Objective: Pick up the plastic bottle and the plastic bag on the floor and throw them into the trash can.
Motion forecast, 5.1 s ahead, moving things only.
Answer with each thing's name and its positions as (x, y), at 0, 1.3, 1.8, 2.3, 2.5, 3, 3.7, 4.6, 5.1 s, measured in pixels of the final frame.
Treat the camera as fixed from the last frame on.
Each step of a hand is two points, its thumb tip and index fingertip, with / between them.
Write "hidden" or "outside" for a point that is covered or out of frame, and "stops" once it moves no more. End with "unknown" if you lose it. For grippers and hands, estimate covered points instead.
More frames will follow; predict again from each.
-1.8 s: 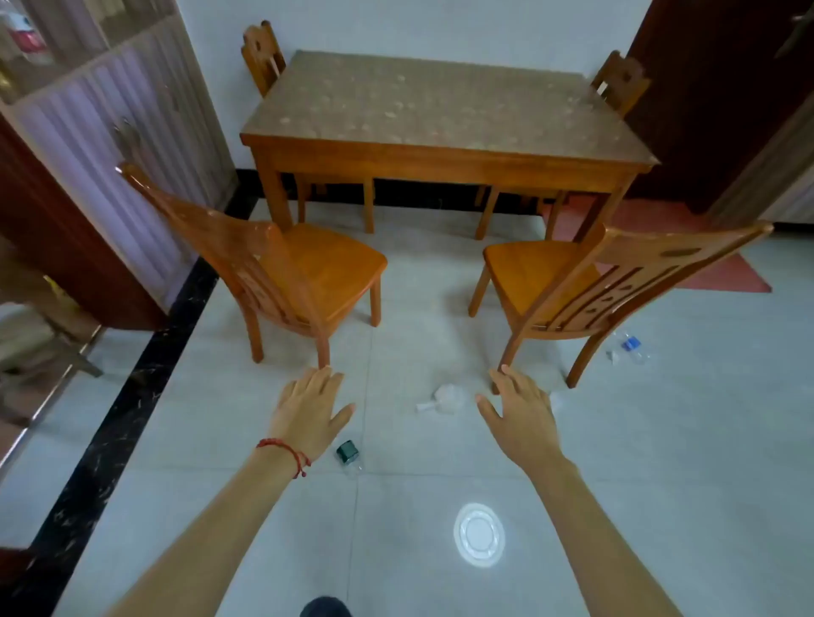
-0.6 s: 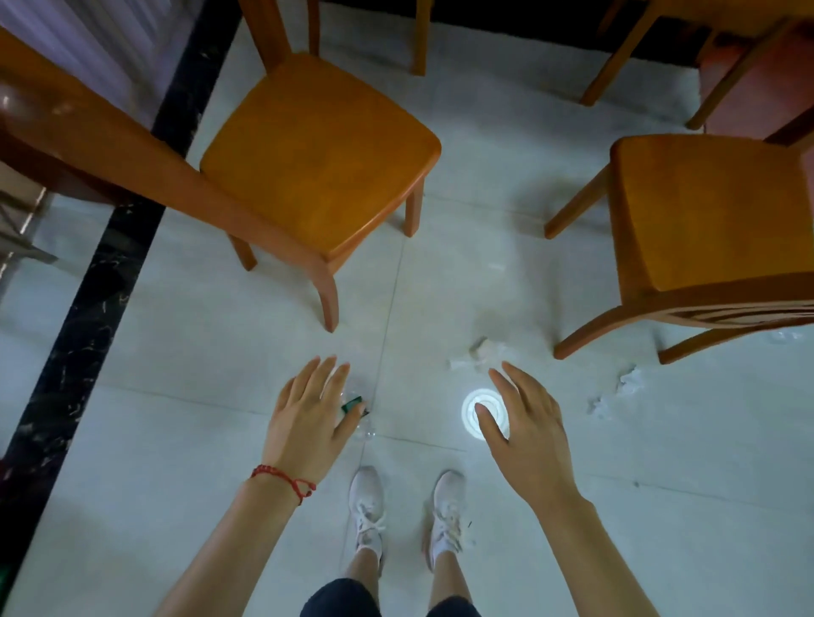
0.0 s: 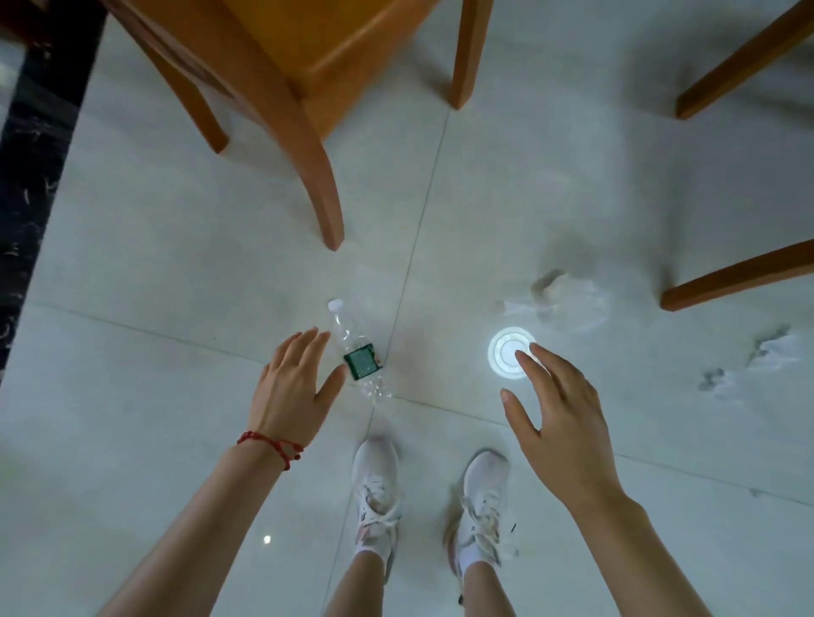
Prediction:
clear plastic bottle with green label: (361, 360) (396, 342) (470, 306) (478, 287) (476, 293) (461, 293) (438, 335) (418, 459) hidden
knotted translucent white plastic bag: (570, 302) (570, 302) (570, 302) (570, 302) (574, 300) (545, 291) (531, 317) (695, 368) hidden
left hand: (340, 367)/(324, 334) (403, 319)/(385, 317) (482, 290)/(469, 274) (488, 266)/(477, 255) (490, 277)/(475, 259) (472, 274)/(460, 261) (446, 315)/(430, 298) (437, 400)/(379, 340) unknown
right hand: (506, 397)/(520, 361) (488, 350)/(495, 327) (544, 305)/(566, 285) (571, 300)/(609, 279) (564, 291)/(613, 276) (549, 282)/(558, 286) (533, 308)/(549, 308) (708, 334)/(759, 314) unknown

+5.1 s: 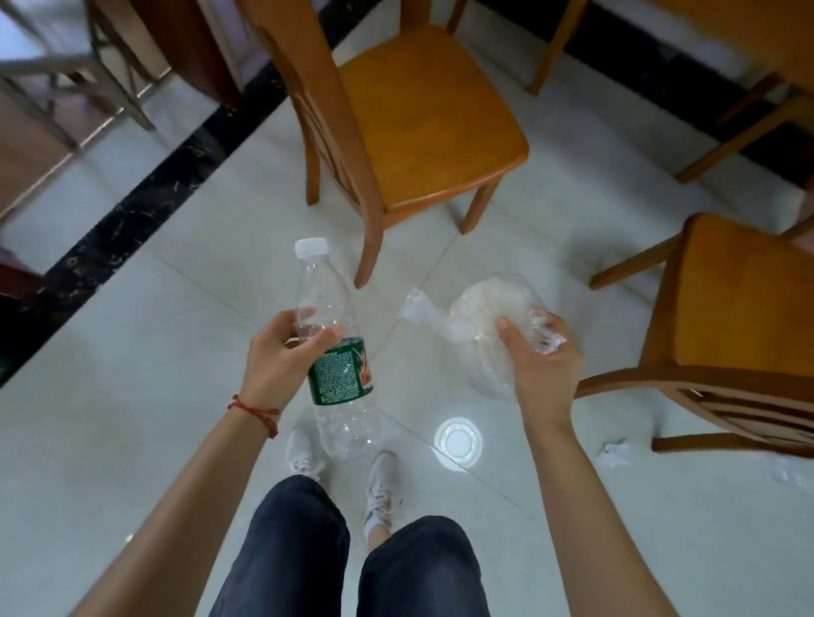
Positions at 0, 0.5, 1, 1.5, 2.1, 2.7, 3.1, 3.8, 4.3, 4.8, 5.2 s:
clear plastic bottle with green label: (337, 361) (167, 433) outside outside outside outside outside outside outside stops
knotted translucent white plastic bag: (496, 331) (287, 332) outside outside outside outside outside outside outside outside outside
left hand: (337, 327)/(319, 308) (68, 422)/(64, 398) outside outside outside outside outside outside outside outside outside
right hand: (498, 316)/(521, 318) (265, 320)/(289, 300) outside outside outside outside outside outside outside outside outside

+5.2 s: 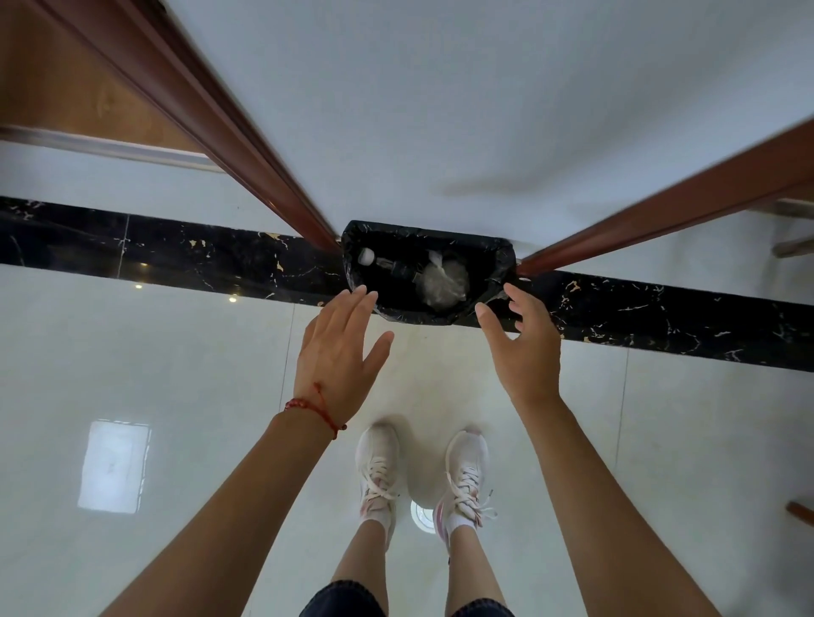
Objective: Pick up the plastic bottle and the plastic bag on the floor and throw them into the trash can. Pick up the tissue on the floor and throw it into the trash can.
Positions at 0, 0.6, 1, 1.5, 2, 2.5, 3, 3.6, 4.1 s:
left hand: (385, 332)/(369, 296) (406, 356)/(395, 295) (609, 499)/(594, 385) unknown
right hand: (481, 304)/(502, 283) (525, 385)/(563, 342) (745, 609)/outside unknown

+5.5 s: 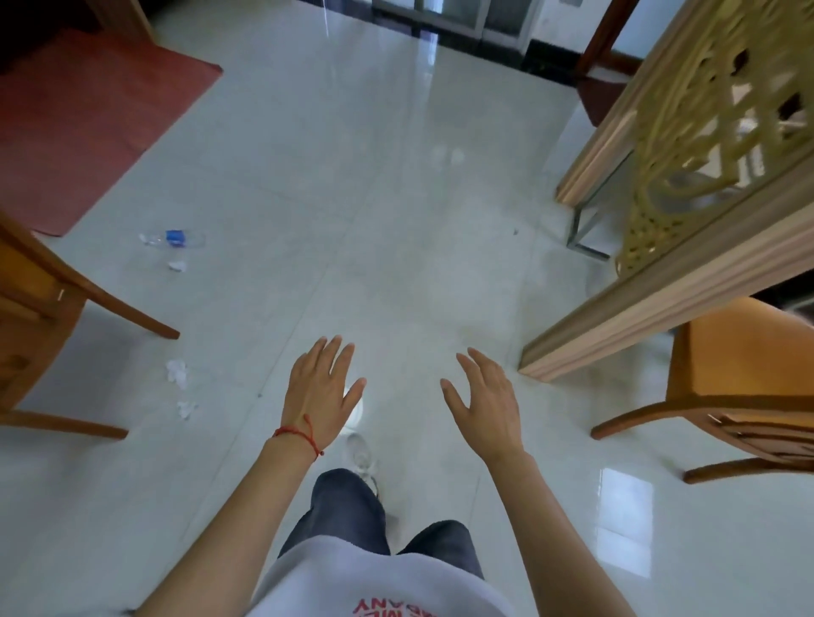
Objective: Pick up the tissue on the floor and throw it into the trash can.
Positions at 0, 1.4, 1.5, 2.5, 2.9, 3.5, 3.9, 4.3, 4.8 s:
left hand: (368, 369)/(346, 349) (123, 341)/(85, 356) (109, 345)/(70, 359) (111, 372)/(84, 387) (156, 391)/(136, 403) (181, 405)/(168, 417) (198, 402)/(173, 414) (185, 401)/(182, 401) (187, 402)/(184, 403)
right hand: (445, 381)/(459, 355) (171, 271)/(159, 259) (158, 277)/(146, 265) (134, 322)/(124, 316) (163, 349)/(151, 343) (177, 370)/(164, 367) (186, 367)/(176, 363) (188, 367)/(177, 363) (177, 381)/(165, 373)

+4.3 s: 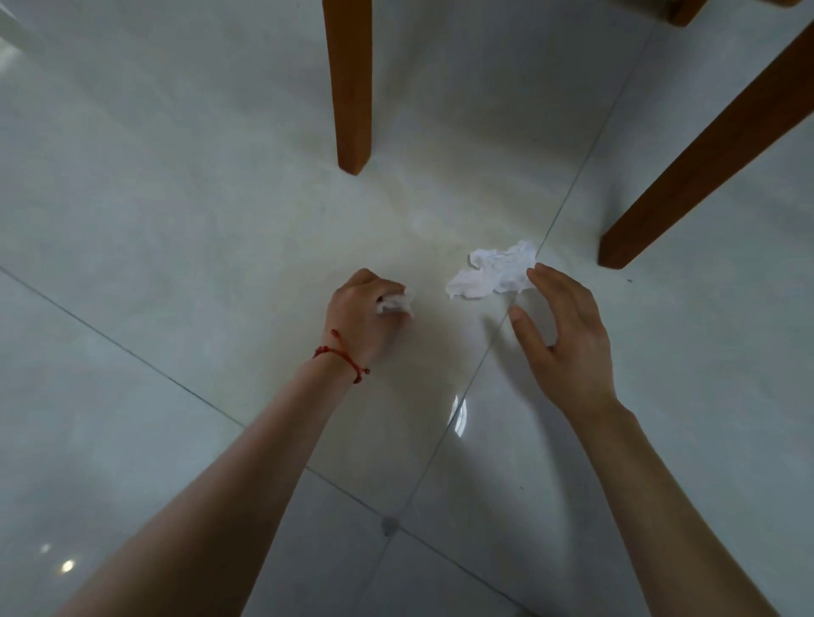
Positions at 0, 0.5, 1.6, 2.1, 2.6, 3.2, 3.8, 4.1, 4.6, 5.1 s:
small crumpled white tissue: (394, 304) (395, 306) (228, 322) hidden hidden hidden hidden hidden hidden hidden
larger crumpled white tissue: (493, 271) (479, 273) (410, 299) hidden hidden hidden hidden hidden hidden hidden
left hand: (404, 302)/(407, 292) (402, 306)/(398, 300) (252, 316)/(253, 312) unknown
right hand: (512, 308)/(528, 274) (469, 277)/(497, 242) (391, 296)/(381, 267) unknown

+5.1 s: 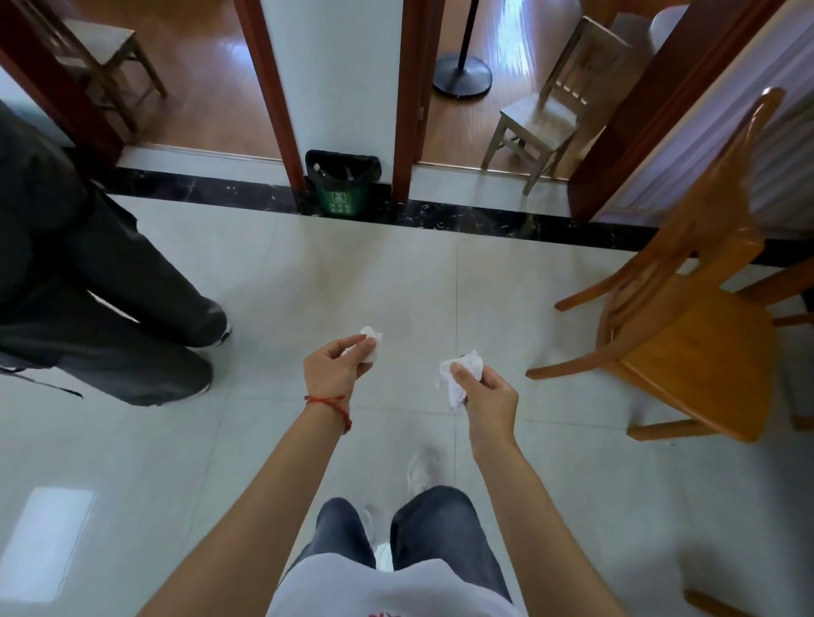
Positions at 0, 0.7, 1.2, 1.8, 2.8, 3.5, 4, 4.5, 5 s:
small crumpled white tissue: (369, 342) (387, 177) (336, 86) (328, 66) (334, 127) (343, 120) hidden hidden hidden
larger crumpled white tissue: (460, 377) (458, 192) (411, 108) (395, 87) (387, 152) (370, 144) (347, 138) stops
left hand: (372, 338)/(368, 335) (389, 170)/(382, 169) (336, 78)/(334, 79) (328, 61)/(326, 59) (335, 121)/(333, 122) (332, 128)/(327, 126) (319, 135)/(313, 132) (321, 128)/(314, 125) (326, 85)/(318, 81)
right hand: (450, 366)/(452, 371) (451, 175)/(452, 185) (402, 92)/(400, 91) (386, 68)/(390, 80) (378, 141)/(379, 143) (364, 135)/(366, 133) (343, 125)/(344, 129) (348, 120)/(353, 121) (364, 86)/(370, 80)

